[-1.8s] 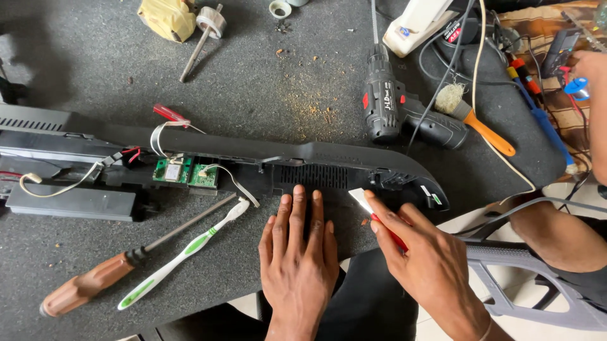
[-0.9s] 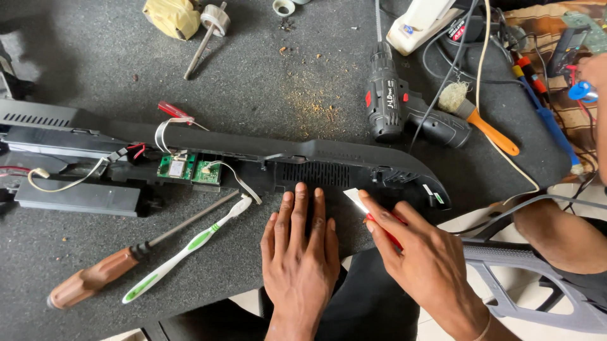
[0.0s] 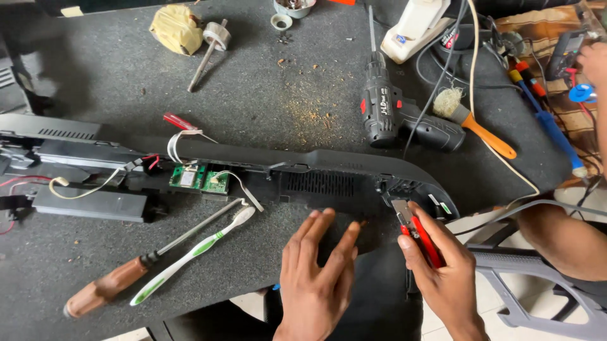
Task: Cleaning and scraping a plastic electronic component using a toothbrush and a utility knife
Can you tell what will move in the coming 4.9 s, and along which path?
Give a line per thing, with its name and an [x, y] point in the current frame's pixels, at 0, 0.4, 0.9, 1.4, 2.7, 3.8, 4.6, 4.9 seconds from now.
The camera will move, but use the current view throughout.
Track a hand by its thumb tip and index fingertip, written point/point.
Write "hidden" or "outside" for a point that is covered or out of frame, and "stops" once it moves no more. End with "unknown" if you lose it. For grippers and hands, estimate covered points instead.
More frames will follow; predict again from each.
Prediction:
red utility knife: [418, 235] [490, 252] [484, 232] [459, 227] [380, 293] [332, 242] [332, 236] [333, 236]
green and white toothbrush: [194, 253] [194, 253] [205, 251] [305, 237] [217, 236] [224, 248] stops
long black plastic housing with circuit boards: [268, 174] [268, 174] [268, 174] [268, 174] [268, 174] [268, 174] [254, 179] [254, 178]
left hand: [350, 249]/[356, 226] [191, 253]/[170, 241] [187, 262]/[192, 250] [295, 256]/[298, 234] [186, 269]/[219, 228] [343, 244]/[332, 209] [347, 238]/[338, 206] [348, 237]/[339, 205]
right hand: [404, 241]/[413, 206] [467, 231]/[477, 236] [465, 215]/[462, 206] [440, 213]/[447, 212] [379, 284]/[352, 260] [455, 198]/[444, 184] [426, 191]/[424, 175] [426, 189]/[424, 174]

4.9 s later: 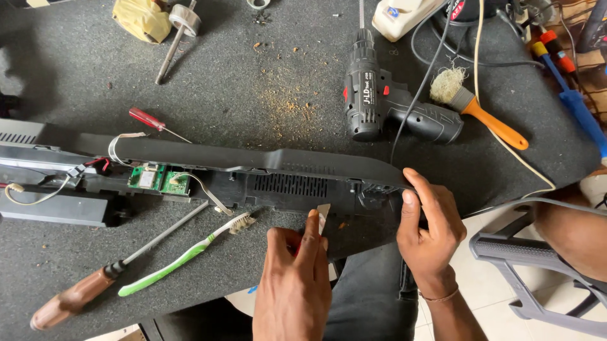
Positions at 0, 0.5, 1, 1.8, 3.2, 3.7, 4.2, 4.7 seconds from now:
red utility knife: [307, 242] [293, 247] [290, 251] [299, 257] [299, 254] stops
long black plastic housing with circuit boards: [232, 175] [217, 178] [216, 182] stops
left hand: [325, 244]/[315, 209] [312, 251]/[298, 213] [306, 255]/[293, 219] [321, 260]/[313, 223] [315, 263]/[309, 222] [321, 269]/[313, 224] [316, 260]/[307, 220] [319, 267]/[311, 222]
right hand: [412, 192]/[411, 174] [396, 191]/[395, 173] [396, 197]/[395, 181] [396, 200]/[396, 186] stops

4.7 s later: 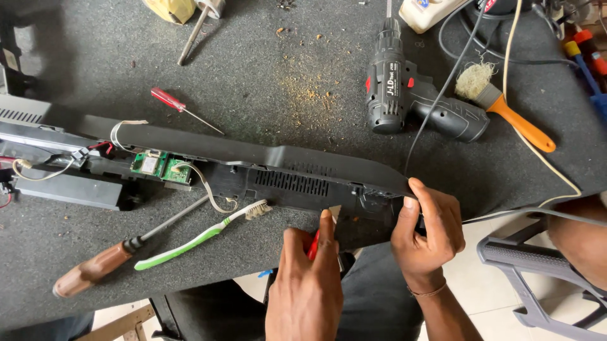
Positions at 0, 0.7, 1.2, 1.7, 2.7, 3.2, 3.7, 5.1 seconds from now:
red utility knife: [316, 242] [313, 240] [317, 241] [317, 237] [316, 236] [322, 235] [313, 228] [314, 223]
left hand: [331, 258]/[325, 212] [332, 249]/[323, 208] [334, 256]/[328, 208] [328, 253]/[323, 207] [333, 246]/[325, 205] [342, 248]/[333, 205] [328, 249]/[322, 194] [327, 240]/[327, 192]

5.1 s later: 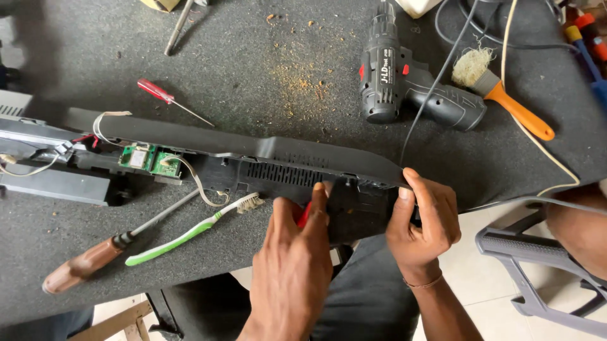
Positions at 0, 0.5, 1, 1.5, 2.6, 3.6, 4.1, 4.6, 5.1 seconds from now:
left hand: [319, 233]/[318, 184] [322, 237]/[323, 189] [325, 239]/[328, 189] [316, 236]/[317, 180] [324, 225]/[322, 182] [325, 230]/[322, 180] [327, 226]/[324, 181] stops

